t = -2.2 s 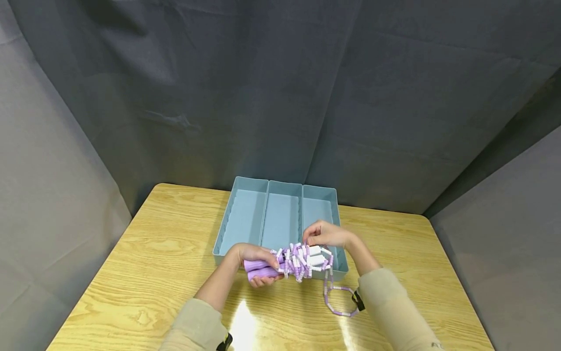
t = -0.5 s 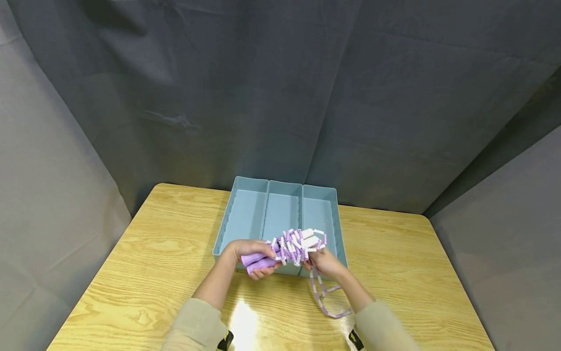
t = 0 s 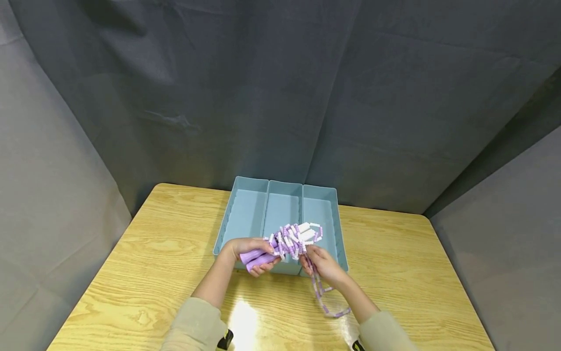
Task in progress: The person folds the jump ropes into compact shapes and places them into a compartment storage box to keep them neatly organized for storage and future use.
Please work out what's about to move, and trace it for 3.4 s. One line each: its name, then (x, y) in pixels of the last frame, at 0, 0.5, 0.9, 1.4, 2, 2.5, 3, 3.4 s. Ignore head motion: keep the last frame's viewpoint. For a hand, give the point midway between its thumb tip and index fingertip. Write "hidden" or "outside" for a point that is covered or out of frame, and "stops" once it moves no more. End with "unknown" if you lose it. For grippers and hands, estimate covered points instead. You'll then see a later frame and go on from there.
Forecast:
right hand: (312, 253) (310, 252) (311, 254) (312, 255) (315, 258) (317, 259) (322, 260) unknown

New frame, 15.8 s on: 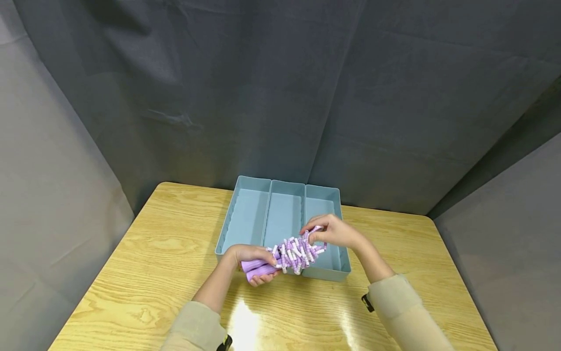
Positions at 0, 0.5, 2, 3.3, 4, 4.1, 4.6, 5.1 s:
right hand: (312, 236) (317, 235) (317, 224) (321, 232) (323, 228) (323, 228) (324, 223) unknown

